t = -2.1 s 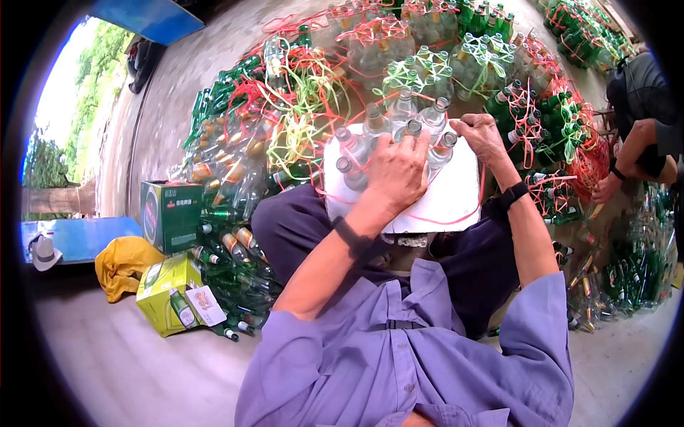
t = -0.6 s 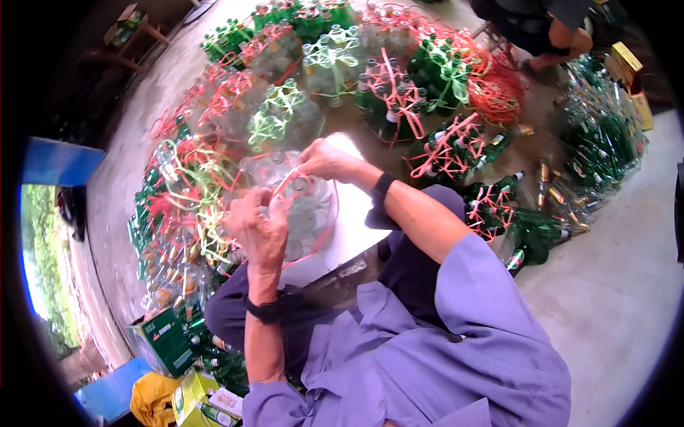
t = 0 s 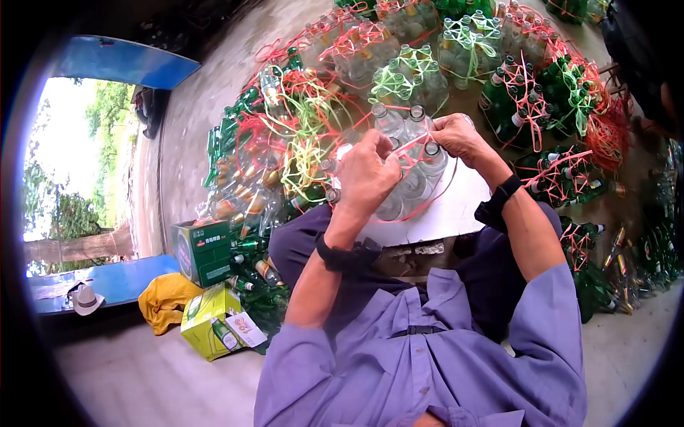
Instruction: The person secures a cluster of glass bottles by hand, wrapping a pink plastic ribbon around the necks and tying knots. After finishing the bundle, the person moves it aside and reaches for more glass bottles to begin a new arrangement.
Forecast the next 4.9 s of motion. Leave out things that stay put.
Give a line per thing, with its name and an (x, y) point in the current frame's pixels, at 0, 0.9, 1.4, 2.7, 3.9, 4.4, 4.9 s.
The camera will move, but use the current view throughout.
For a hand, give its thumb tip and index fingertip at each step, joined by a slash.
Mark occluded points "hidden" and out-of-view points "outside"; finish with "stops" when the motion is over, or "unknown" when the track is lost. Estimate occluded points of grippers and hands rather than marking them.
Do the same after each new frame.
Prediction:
cluster of clear glass bottles: (393, 169) (390, 167) (383, 166) (372, 164) (365, 164) (370, 166) (370, 168)
pink plastic ribbon: (417, 143) (420, 145) (417, 151) (409, 169) (419, 166) (419, 184) (420, 186)
left hand: (391, 154)/(386, 148) (381, 139)/(383, 133) (397, 196)/(366, 169) (346, 182)/(300, 152) (409, 173)/(411, 147) (399, 184)/(409, 163) (409, 183)/(409, 167)
right hand: (418, 134)/(433, 143) (441, 129)/(455, 134) (447, 108)/(448, 124) (442, 121)/(444, 131) (437, 135)/(438, 147) (425, 154)/(428, 175) (426, 158)/(427, 177)

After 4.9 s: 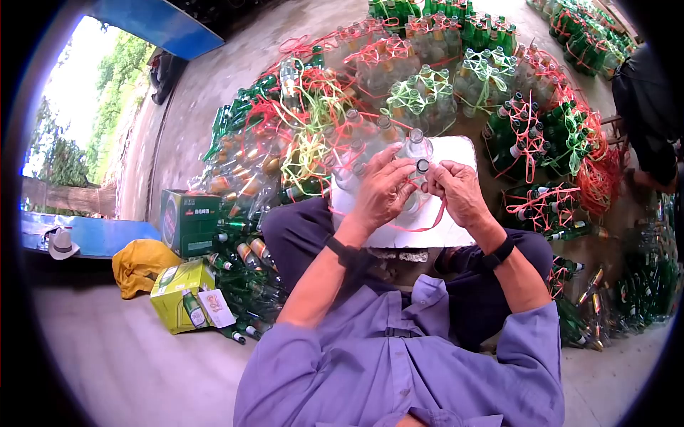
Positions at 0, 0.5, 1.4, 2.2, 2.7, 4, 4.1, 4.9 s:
cluster of clear glass bottles: (379, 162) (374, 166) (363, 159) (366, 155) (373, 155) (385, 159) (385, 160) (378, 161)
pink plastic ribbon: (421, 186) (423, 185) (428, 174) (419, 149) (423, 153) (406, 152) (406, 152) (411, 156)
left hand: (411, 183)/(414, 167) (407, 179)/(413, 166) (409, 173)/(406, 174) (412, 172)/(407, 171) (415, 157)/(414, 151) (375, 153)/(375, 149) (376, 149)/(376, 147) (412, 183)/(382, 151)
right hand: (432, 161)/(429, 178) (441, 156)/(445, 170) (444, 166)/(457, 174) (432, 146)/(447, 148) (425, 153)/(435, 159) (423, 149)/(430, 157) (424, 149)/(433, 160) (454, 122)/(449, 138)

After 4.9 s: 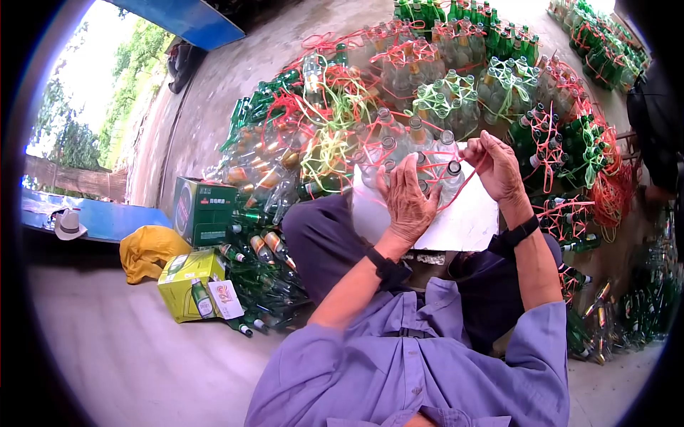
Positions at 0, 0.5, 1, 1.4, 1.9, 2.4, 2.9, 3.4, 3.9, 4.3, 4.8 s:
cluster of clear glass bottles: (409, 160) (406, 158) (401, 153) (402, 154) (405, 152) (398, 148) (391, 148) (390, 147) (400, 147) stops
pink plastic ribbon: (444, 158) (437, 174) (423, 180) (430, 185) (437, 181) (438, 183) (435, 176) (438, 149) (439, 148) (434, 149) (431, 150)
left hand: (440, 185)/(415, 151) (401, 180)/(394, 136) (380, 182)/(382, 139) (420, 180)/(420, 143) (418, 175)/(437, 148) (419, 173)/(433, 150) (436, 177)/(430, 152) (423, 159)/(419, 158) (423, 147)/(417, 151) (428, 147)/(424, 147) (428, 148)/(425, 150)
right hand: (486, 128)/(480, 143) (471, 138)/(474, 153) (445, 154)/(448, 170) (445, 153)/(448, 170) (455, 153)/(456, 167) (462, 153)/(469, 169) (453, 138)/(456, 155) (451, 124)/(454, 139) (448, 144)/(458, 149) (434, 148)/(444, 152) (427, 153)/(446, 159)

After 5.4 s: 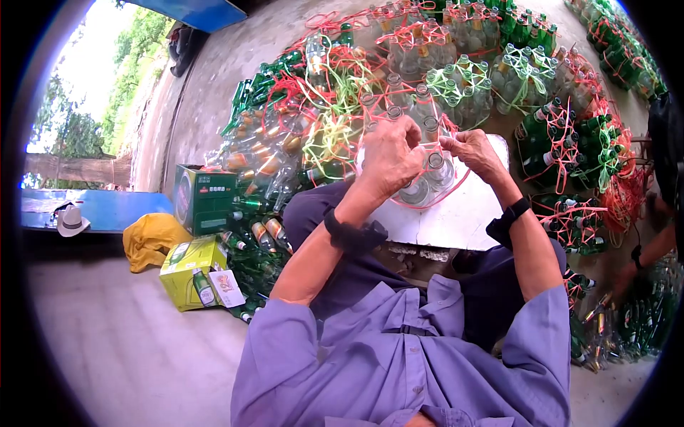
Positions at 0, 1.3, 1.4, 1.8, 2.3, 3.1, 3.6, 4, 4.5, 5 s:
cluster of clear glass bottles: (406, 144) (403, 146) (402, 146) (402, 142) (400, 146) (405, 144) (399, 149) (396, 147) (390, 149) (383, 143)
pink plastic ribbon: (431, 144) (440, 150) (437, 151) (438, 155) (428, 157) (439, 164) (441, 171) (434, 170) (428, 179) (427, 179)
left hand: (420, 146)/(411, 137) (402, 163)/(391, 140) (417, 178)/(394, 147) (413, 178)/(385, 140) (383, 181)/(374, 137) (424, 167)/(412, 133) (421, 166)/(413, 132) (420, 166)/(411, 132) (422, 177)/(412, 131) (412, 185)/(405, 133)
right hand: (438, 138)/(452, 154) (489, 122)/(480, 134) (490, 119)/(477, 133) (485, 111)/(485, 127) (468, 114)/(471, 126) (462, 120)/(465, 133) (465, 136)/(473, 153) (435, 157)/(449, 158) (433, 181)/(439, 181) (435, 184)/(439, 185)

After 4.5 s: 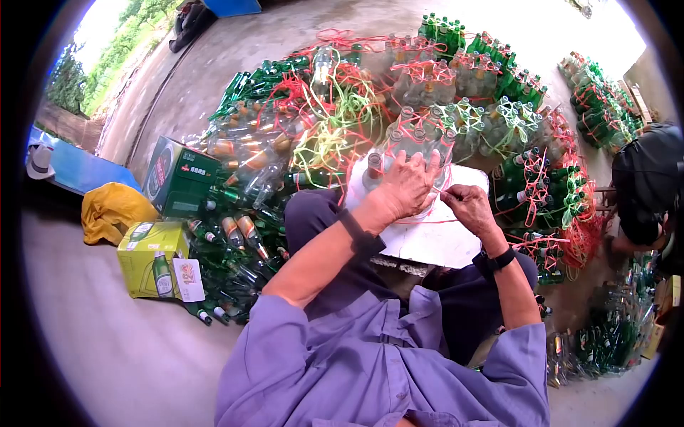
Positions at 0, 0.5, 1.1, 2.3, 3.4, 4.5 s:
cluster of clear glass bottles: (411, 160) (409, 153) (410, 154) (417, 157) (426, 157) (419, 163)
pink plastic ribbon: (437, 192) (435, 192) (440, 170) (444, 164) (444, 163) (434, 145)
left hand: (434, 189)/(435, 149) (426, 193)/(433, 148) (428, 193)/(429, 144) (429, 195)/(432, 145) (445, 164)/(450, 131) (414, 124)/(422, 122)
right hand: (442, 194)/(445, 195) (442, 197)/(444, 200) (456, 169)/(461, 174) (452, 149)/(460, 156) (447, 164)/(456, 178) (447, 160)/(449, 169)

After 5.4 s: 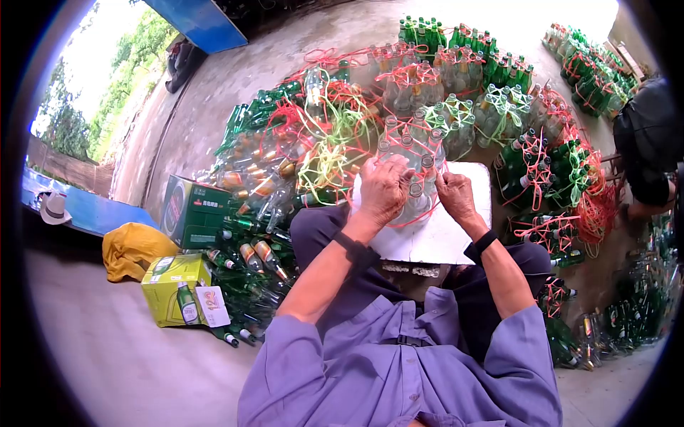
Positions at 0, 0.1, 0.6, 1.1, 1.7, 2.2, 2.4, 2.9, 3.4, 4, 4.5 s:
pink plastic ribbon: (427, 173) (428, 172) (428, 180) (427, 185) (427, 183) (425, 186) (422, 191) (427, 196) (428, 201) (432, 202) (441, 193)
left hand: (414, 169)/(405, 159) (406, 167)/(403, 157) (398, 172)/(401, 159) (396, 169)/(396, 154) (383, 152)/(380, 148) (376, 149)/(377, 145) (373, 151)/(375, 147) (425, 182)/(411, 155) (422, 186)/(425, 161) stops
right hand: (435, 170)/(443, 183) (432, 174)/(444, 183) (441, 186)/(448, 200) (438, 194)/(442, 208) (435, 196)/(440, 209) (437, 202)/(444, 216) (437, 207)/(444, 221) (436, 209)/(442, 221) (435, 209)/(439, 221) (439, 208)/(445, 220) (452, 202)/(460, 205)

